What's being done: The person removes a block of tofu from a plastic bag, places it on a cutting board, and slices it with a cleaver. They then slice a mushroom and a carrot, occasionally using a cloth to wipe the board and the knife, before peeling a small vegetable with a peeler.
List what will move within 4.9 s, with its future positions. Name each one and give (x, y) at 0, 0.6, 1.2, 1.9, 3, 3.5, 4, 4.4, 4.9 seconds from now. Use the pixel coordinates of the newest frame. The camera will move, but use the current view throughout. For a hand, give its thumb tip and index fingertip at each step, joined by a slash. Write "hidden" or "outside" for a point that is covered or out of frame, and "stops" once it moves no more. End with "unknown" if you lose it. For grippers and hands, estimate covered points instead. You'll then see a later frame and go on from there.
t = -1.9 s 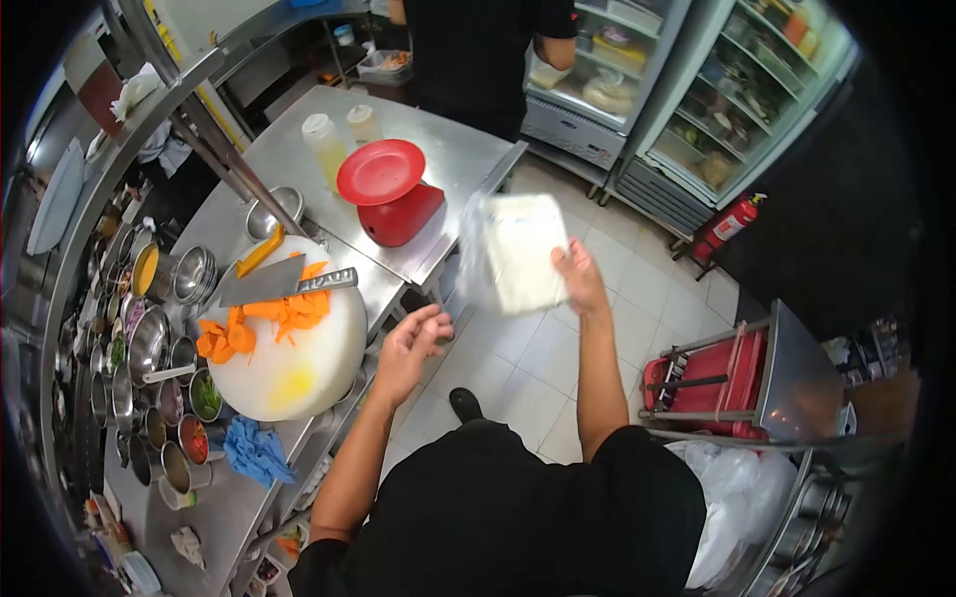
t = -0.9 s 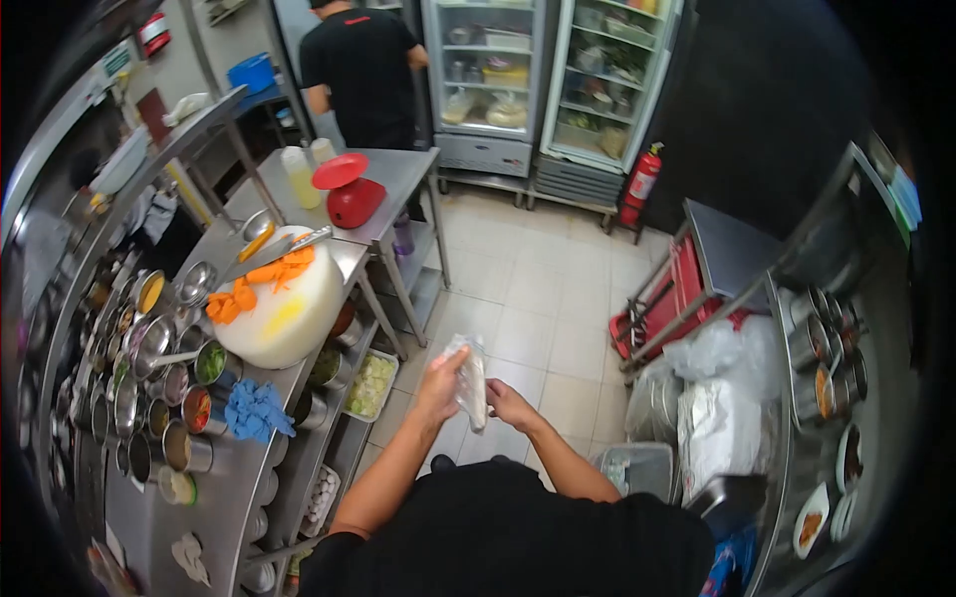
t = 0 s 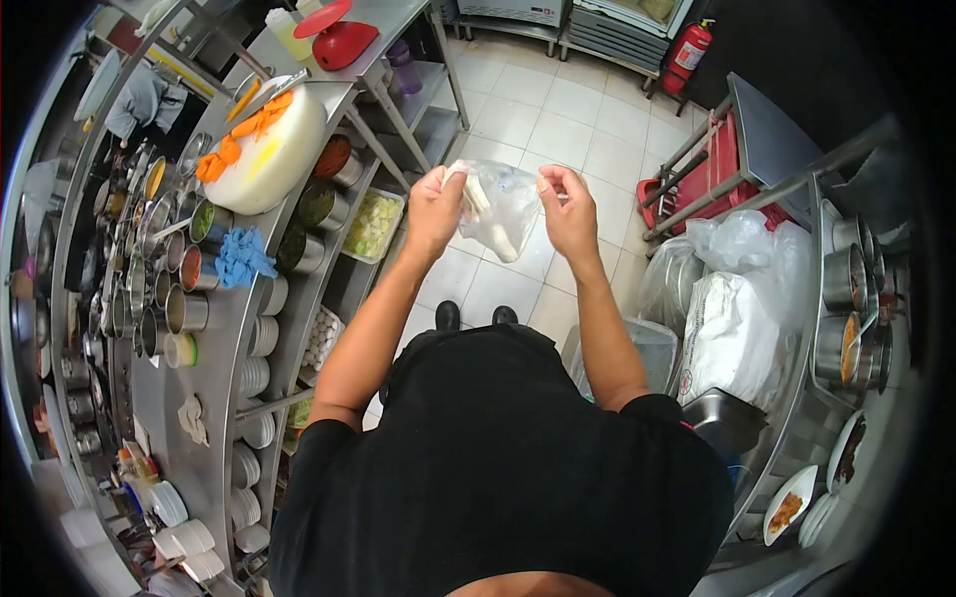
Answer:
white tofu block: (487, 213) (491, 245) (532, 283) (628, 300) (629, 460) (660, 404) (483, 195) (304, 231) (235, 250)
clear plastic bag: (499, 206) (491, 231) (534, 274) (635, 334) (646, 349) hidden hidden hidden hidden
left hand: (463, 170)/(465, 191) (484, 192)/(475, 212) (552, 242)/(535, 252) (631, 252)/(616, 259) (646, 304)/(636, 309) (681, 367)/(669, 374) (468, 182)/(458, 168) (280, 243)/(297, 213) (226, 260)/(236, 229)
right hand: (547, 180)/(547, 177) (482, 208)/(482, 209) (535, 236)/(529, 233) (626, 319)/(648, 290) (627, 470)/(636, 466) (660, 410)/(666, 401) (498, 180)/(485, 186) (293, 215)/(302, 226) (225, 227)/(237, 228)

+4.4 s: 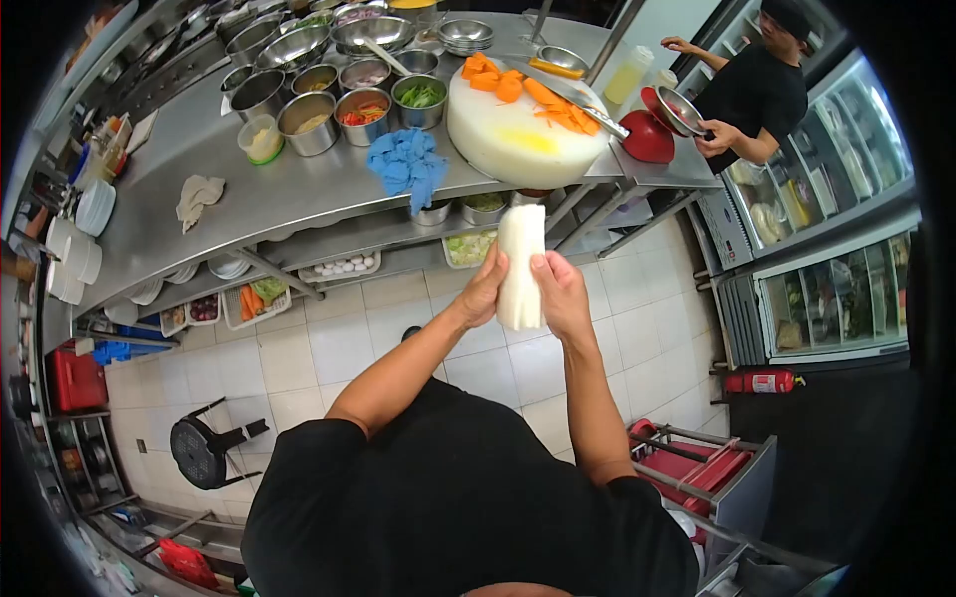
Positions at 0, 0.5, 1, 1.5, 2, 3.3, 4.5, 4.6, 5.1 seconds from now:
white tofu block: (520, 266) (444, 180) (400, 170) (318, 249) (306, 230) (442, 152) (511, 135) stops
blue cloth: (406, 163) (406, 163) (400, 163) (394, 163) (351, 171) stops
steel cleaver: (556, 87) (556, 87) (556, 87) (556, 87) (556, 87) (539, 95) (590, 139) (592, 138) (580, 146)
left hand: (500, 251)/(520, 233) (427, 175)/(461, 164) (379, 173)/(401, 159) (306, 231)/(343, 197) (300, 208)/(337, 184) (432, 141)/(457, 130) (511, 105)/(504, 96) (509, 98)/(496, 95) (520, 103)/(518, 97)
right hand: (537, 254)/(523, 260) (469, 160)/(470, 170) (416, 137)/(409, 154) (397, 177)/(404, 156) (451, 124)/(445, 113) (599, 118)/(587, 97) (627, 132)/(635, 132) (626, 130)/(634, 131) (621, 138)/(629, 139)

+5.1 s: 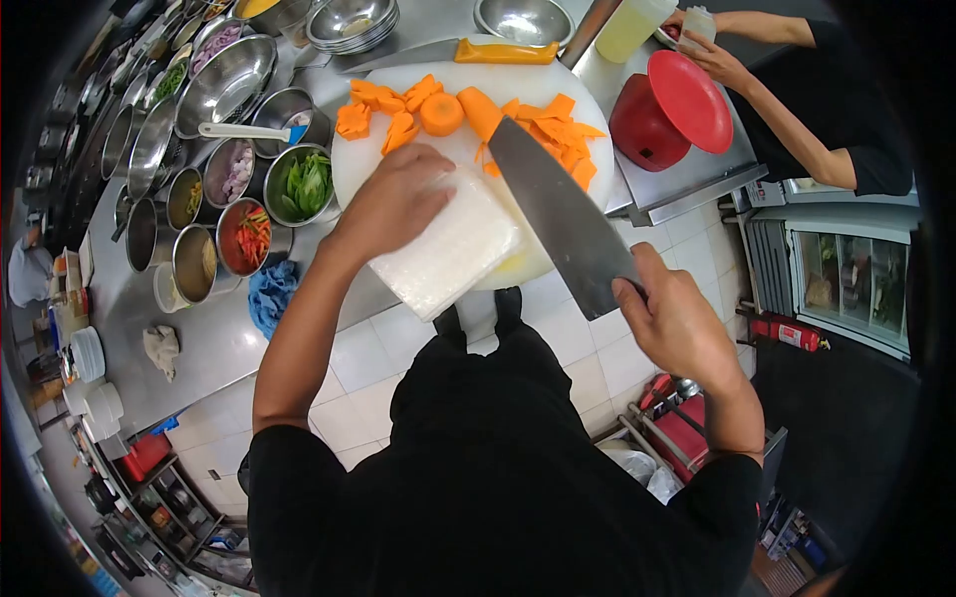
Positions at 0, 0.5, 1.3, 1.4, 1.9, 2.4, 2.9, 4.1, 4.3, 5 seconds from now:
white tofu block: (445, 245) (449, 252) (438, 248) (438, 250) (437, 257) (433, 256) (428, 258) (431, 249) (431, 247) (424, 244)
steel cleaver: (560, 218) (494, 219) (499, 218) (497, 220) (473, 228) (472, 234) (459, 232) (450, 236) (451, 227) (441, 222)
left hand: (442, 187)/(437, 169) (444, 220)/(449, 185) (426, 227)/(432, 194) (422, 232)/(426, 196) (423, 227)/(431, 198) (407, 237)/(413, 207) (410, 254)/(417, 210) (400, 226)/(405, 210) (403, 229)/(404, 207) (388, 227)/(389, 207)
right hand: (624, 286)/(640, 275) (575, 320)/(578, 306) (553, 276)/(572, 269) (548, 284)/(567, 274) (543, 303)/(540, 281) (522, 302)/(543, 290) (507, 304)/(517, 291) (511, 301)/(512, 281) (486, 289)/(508, 277) (488, 288)/(511, 281)

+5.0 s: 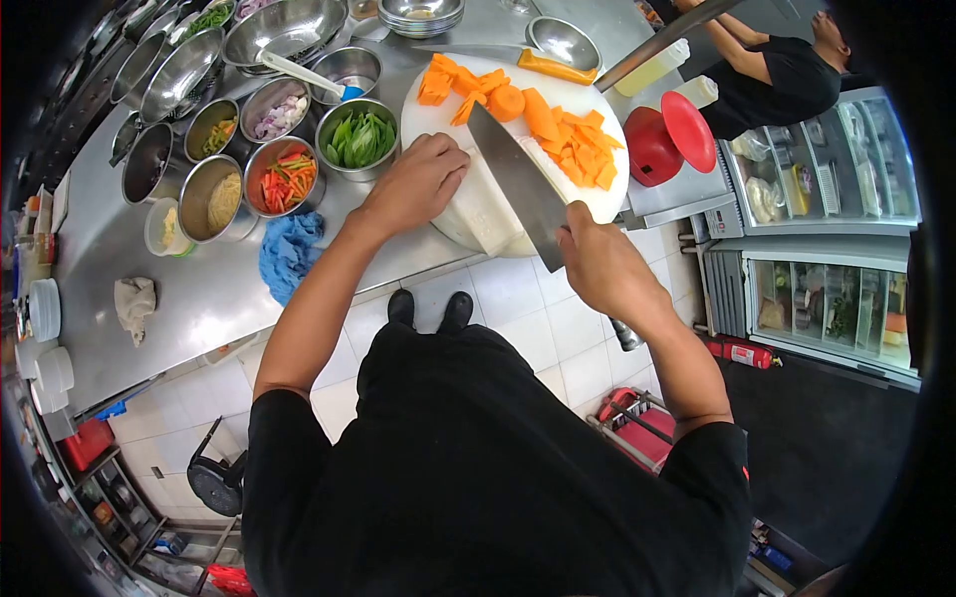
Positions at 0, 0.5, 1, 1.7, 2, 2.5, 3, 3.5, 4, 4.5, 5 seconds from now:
steel cleaver: (518, 182) (493, 184) (502, 186) (498, 186) (490, 192) (481, 189) (536, 145) (624, 177) (611, 201) (613, 208) (582, 165)
shallow steel bowl: (563, 45) (563, 45) (563, 45) (563, 45) (563, 45) (563, 45) (563, 45) (563, 45) (561, 48) (567, 20) (282, 110)
left hand: (462, 181)/(466, 165) (460, 178)/(465, 168) (456, 206)/(459, 162) (452, 202)/(454, 157) (452, 179)/(455, 171) (451, 180)/(456, 173) (446, 164)/(450, 156) (537, 37)/(525, 21) (531, 32)/(520, 28) (538, 6)/(527, 15) (226, 141)/(236, 153)
right hand: (564, 235)/(580, 233) (546, 247)/(547, 231) (540, 233)/(554, 229) (545, 238)/(561, 234) (536, 242)/(552, 238) (525, 245)/(537, 234) (567, 221)/(584, 223) (619, 241)/(617, 249) (611, 267)/(616, 282) (623, 263)/(620, 269) (605, 221)/(596, 224)

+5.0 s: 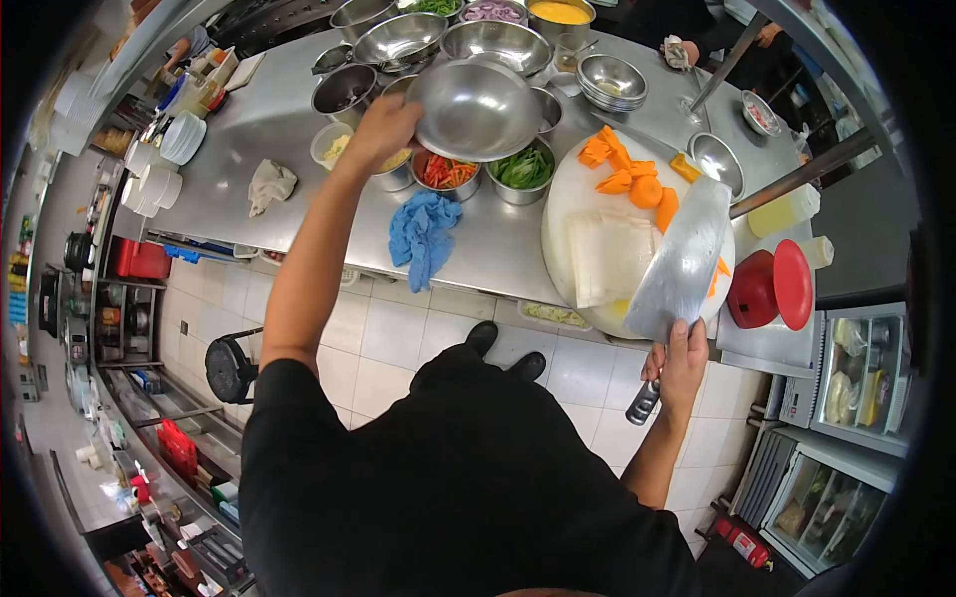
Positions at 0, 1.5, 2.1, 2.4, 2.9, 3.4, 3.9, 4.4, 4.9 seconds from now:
white tofu block: (609, 257) (622, 273) (603, 278) (488, 185) (464, 150) stops
steel cleaver: (681, 263) (570, 326) (538, 316) (452, 250) (532, 271) (647, 411) (624, 394) (619, 387) (608, 333)
shallow steel bowl: (474, 109) (448, 146) stops
left hand: (423, 108)/(425, 121) (570, 296)/(644, 268) (566, 320)/(644, 266) (487, 235)/(511, 146) (472, 173)/(468, 128) (617, 266)/(660, 263) (641, 273)/(672, 275) (633, 277)/(651, 268) (629, 303)/(653, 274)
right hand: (680, 317)/(673, 319) (537, 342)/(537, 345) (520, 336)/(523, 339) (455, 281)/(462, 281) (522, 337)/(524, 339) (611, 446)/(608, 443) (595, 432)/(591, 428) (592, 425)/(590, 420) (593, 361)/(590, 362)

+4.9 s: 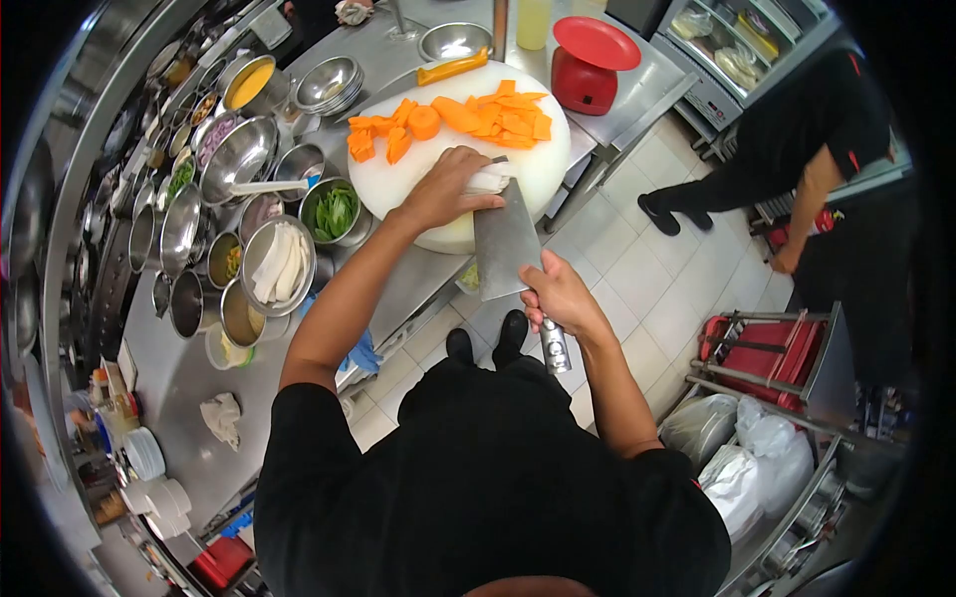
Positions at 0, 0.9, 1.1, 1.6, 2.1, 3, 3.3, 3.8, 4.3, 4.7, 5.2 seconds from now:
white tofu block: (278, 264) (286, 249) (281, 262) (277, 267) (335, 85) (455, 12) (443, 3) stops
steel cleaver: (505, 239) (357, 260) (401, 231) (479, 211) (562, 165) (620, 180) (560, 151) (421, 212) (344, 273) (344, 297) (357, 278)
shallow steel bowl: (278, 264) (278, 264) (281, 264) (276, 270) (331, 87) (454, 12) (443, 3) stops
left hand: (497, 202)/(489, 164) (285, 255)/(264, 252) (245, 275)/(236, 285) (245, 299)/(251, 308) (283, 105)/(291, 116) (428, 22)/(423, 27) (441, 50)/(433, 34) (176, 317)/(168, 309) (215, 300)/(213, 281) (208, 293)/(207, 281) (211, 291)/(210, 273)
right hand: (519, 269)/(519, 271) (400, 285)/(400, 278) (448, 262)/(445, 251) (524, 246)/(515, 239) (597, 216)/(592, 216) (634, 221)/(633, 232) (610, 179)/(594, 197) (479, 223)/(473, 234) (381, 315)/(391, 314) (360, 349)/(378, 337) (373, 327)/(393, 329)

